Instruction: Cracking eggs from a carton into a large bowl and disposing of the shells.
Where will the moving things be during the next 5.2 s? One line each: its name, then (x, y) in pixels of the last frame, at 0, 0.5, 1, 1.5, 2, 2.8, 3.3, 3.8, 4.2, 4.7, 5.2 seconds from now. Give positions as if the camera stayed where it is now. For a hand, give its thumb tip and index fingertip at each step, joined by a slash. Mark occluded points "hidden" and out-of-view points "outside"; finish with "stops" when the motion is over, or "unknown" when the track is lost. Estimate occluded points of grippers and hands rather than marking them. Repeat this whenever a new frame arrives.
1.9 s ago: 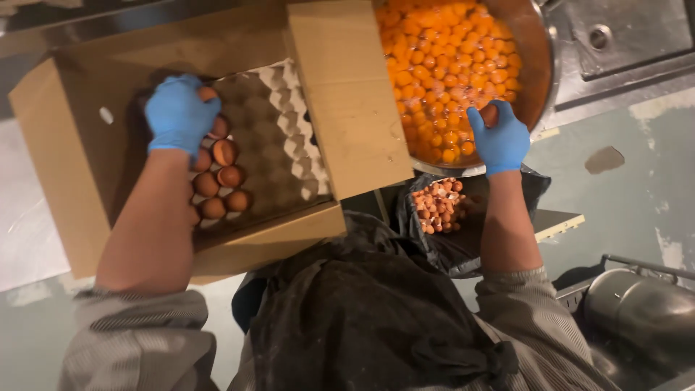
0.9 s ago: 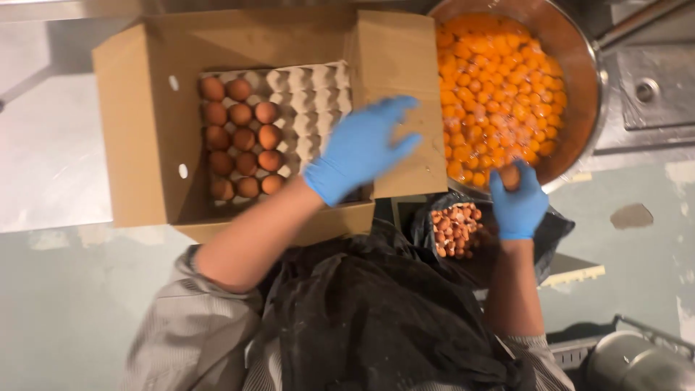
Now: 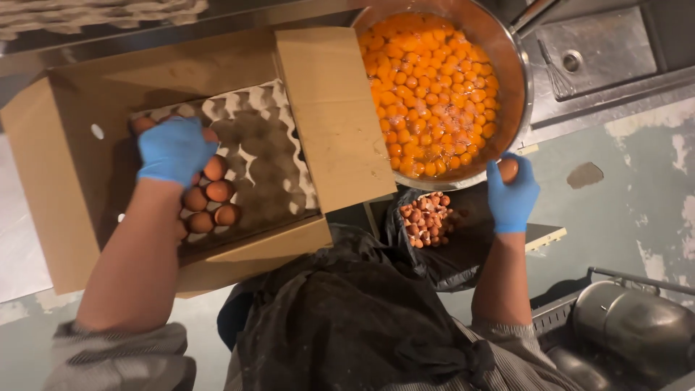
brown egg: (207, 136) (430, 173) (481, 172) (497, 140) hidden hidden hidden hidden hidden hidden hidden
brown egg: (215, 167) (215, 167) (243, 158) (276, 147) (317, 133) (480, 155) (513, 171) hidden hidden hidden hidden
brown egg: (219, 191) (219, 191) (219, 191) (219, 191) (219, 191) (231, 186) (241, 159) (454, 179) (503, 162) (499, 134) (505, 146)
brown egg: (226, 215) (226, 215) (226, 215) (226, 215) (226, 215) (226, 215) (226, 215) (226, 215) (226, 215) (242, 211) (238, 206)
left hand: (207, 139)/(200, 137) (416, 189)/(417, 158) (249, 163)/(226, 153) (228, 175)/(211, 165) (319, 154)/(323, 115) (232, 194)/(219, 185) (248, 175)/(240, 154) (443, 196)/(433, 157) (270, 209)/(253, 198) (240, 214)/(236, 205) (246, 213)/(231, 201)
right hand: (490, 162)/(504, 155) (425, 185)/(457, 150) (465, 171)/(482, 161) (479, 139)/(495, 131) (463, 191)/(498, 159) (463, 152)/(483, 142) (496, 165)/(513, 156) (431, 189)/(449, 157) (481, 160)/(500, 149) (481, 128)/(494, 124) (487, 148)/(506, 132)

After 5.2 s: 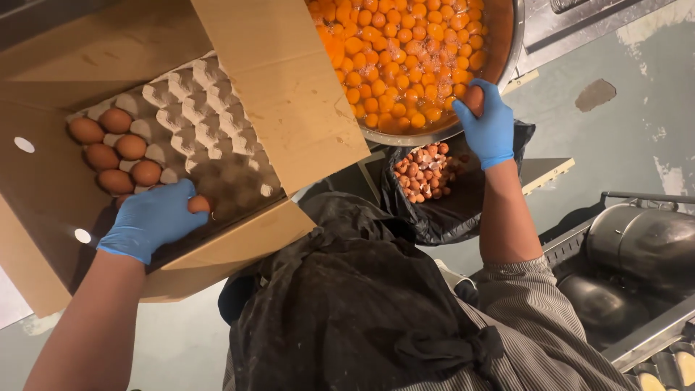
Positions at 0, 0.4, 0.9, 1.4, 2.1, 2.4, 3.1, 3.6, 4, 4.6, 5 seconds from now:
brown egg: (474, 100) (437, 177) hidden hidden hidden hidden hidden hidden hidden hidden hidden
brown egg: (199, 204) (233, 164) (460, 126) (440, 100) hidden hidden hidden hidden hidden hidden hidden
brown egg: (115, 121) (115, 121) (115, 121) (135, 124) (293, 134) (426, 131) (440, 95) (479, 152) hidden hidden hidden
brown egg: (130, 146) (130, 146) (130, 146) (130, 146) (130, 146) (130, 146) (148, 143) (165, 140) (419, 156) (447, 108) (492, 116)
left hand: (202, 213)/(184, 202) (236, 186)/(217, 154) (301, 130)/(284, 100) (149, 136)/(128, 129) (299, 150)/(286, 120) (360, 154)/(348, 122) (160, 150)/(138, 134) (175, 156)/(167, 128) (389, 187)/(385, 140) (112, 131)/(91, 132) (97, 136)/(84, 127)
right hand: (456, 104)/(475, 84) (445, 159)/(471, 127) (434, 133)/(448, 113) (417, 104)/(434, 94) (434, 157)/(466, 117) (407, 137)/(425, 109) (424, 94)/(445, 82) (467, 153)/(493, 131) (401, 146)/(414, 128) (428, 109)/(445, 99) (470, 111)/(487, 103)

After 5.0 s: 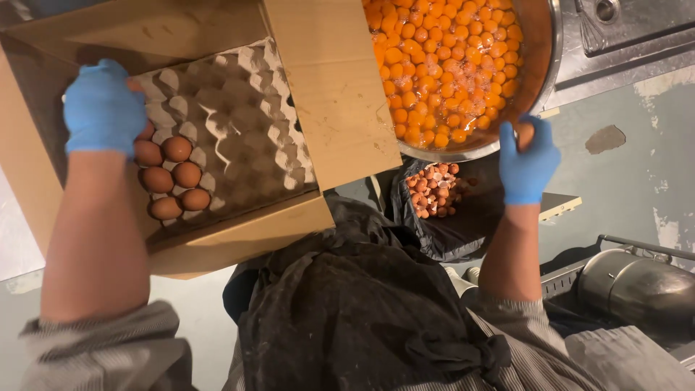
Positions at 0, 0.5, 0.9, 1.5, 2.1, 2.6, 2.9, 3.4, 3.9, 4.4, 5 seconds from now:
brown egg: (132, 87) (444, 173) (480, 151) (477, 109) hidden hidden hidden hidden hidden hidden hidden
brown egg: (144, 129) (144, 129) hidden hidden (383, 146) (478, 155) (475, 122) (526, 148) hidden hidden hidden
brown egg: (177, 149) (177, 149) (177, 149) (177, 149) (177, 149) (182, 148) (184, 147) (175, 132) (436, 169) (488, 134) (527, 165)
left hand: (135, 98)/(123, 87) (432, 186)/(428, 150) (196, 120)/(166, 99) (152, 127)/(149, 124) (384, 162)/(371, 124) (234, 146)/(212, 127) (197, 162)/(175, 148) (181, 141)/(176, 126) (431, 181)/(427, 129) (192, 171)/(170, 160) (192, 180)/(185, 179)
right hand: (504, 126)/(521, 120) (417, 178)/(453, 139) (466, 147)/(481, 134) (466, 106)/(484, 96) (440, 177)/(485, 134) (465, 147)/(482, 134) (455, 122)/(478, 109) (505, 138)/(528, 126) (418, 162)/(445, 132) (470, 131)/(491, 121) (501, 164)/(532, 148)

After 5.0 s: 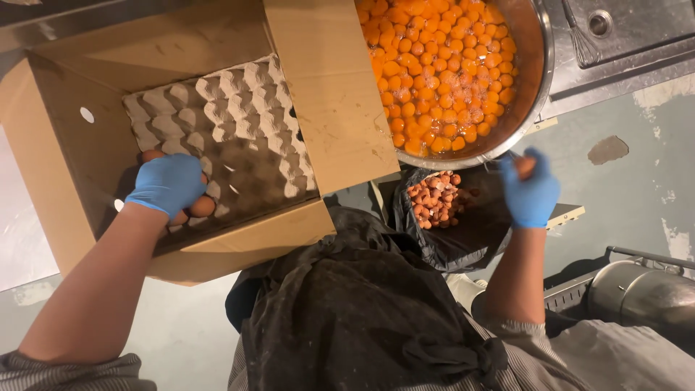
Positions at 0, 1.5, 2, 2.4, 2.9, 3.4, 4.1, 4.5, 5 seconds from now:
brown egg: (152, 156) hidden (411, 156) (477, 159) (474, 113) (509, 173) hidden hidden hidden
brown egg: (165, 188) (165, 188) (165, 188) (169, 181) (174, 172) (179, 163) (459, 160) (474, 123) (515, 165)
brown egg: (201, 205) (201, 205) (201, 205) (201, 205) (201, 205) (201, 205) (205, 206) (207, 206) (210, 172)
left hand: (197, 185)/(189, 184) (157, 158)/(149, 153) (406, 176)/(400, 130) (257, 166)/(237, 135) (175, 219)/(168, 194) (190, 174)/(169, 153) (282, 170)/(261, 140) (216, 213)/(198, 202) (225, 191)/(216, 163)
right hand: (498, 166)/(528, 151) (498, 113)/(512, 102) (428, 175)/(455, 130) (465, 160)/(481, 147) (459, 114)/(477, 111) (497, 183)/(521, 157) (451, 157)/(468, 144) (461, 124)/(478, 111) (502, 162)/(519, 148)

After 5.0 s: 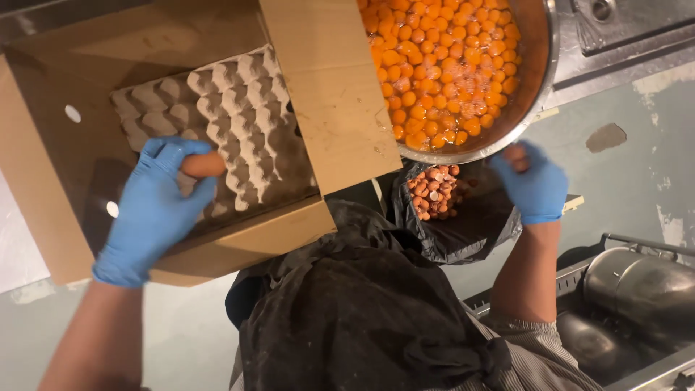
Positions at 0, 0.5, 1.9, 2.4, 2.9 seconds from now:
brown egg: (203, 164) (453, 149) hidden hidden hidden
brown egg: (168, 212) (168, 212) (354, 175) (481, 154) (482, 110)
left hand: (219, 183)/(210, 154) (389, 164)/(382, 118) (356, 195)/(353, 152) (266, 183)/(259, 134) (230, 193)/(262, 166)
right hand: (503, 154)/(521, 139) (433, 154)/(452, 127) (424, 178)/(459, 135) (468, 153)/(484, 142) (464, 110)/(485, 100)

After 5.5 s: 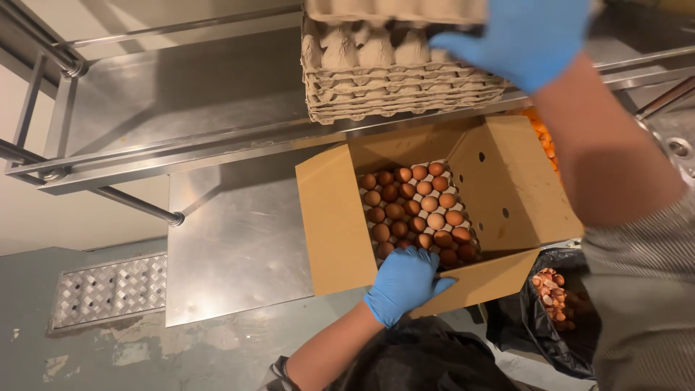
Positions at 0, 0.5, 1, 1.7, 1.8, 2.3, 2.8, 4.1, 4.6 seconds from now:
gray pulp egg tray: (393, 5) (360, 42) (336, 68) (336, 68) (336, 68) hidden hidden hidden hidden
brown egg: hidden hidden hidden (470, 196) (501, 181) (600, 202) (593, 169) hidden hidden
brown egg: hidden hidden hidden hidden hidden (471, 198) hidden (596, 198) (583, 165)
left hand: (452, 283)/(424, 271) (453, 277)/(424, 264) (461, 233)/(450, 234) (471, 210)/(473, 192) (507, 199)/(504, 174) (469, 165)/(462, 158) (430, 216)/(427, 209) (474, 153)/(466, 144) (431, 209)/(415, 195)

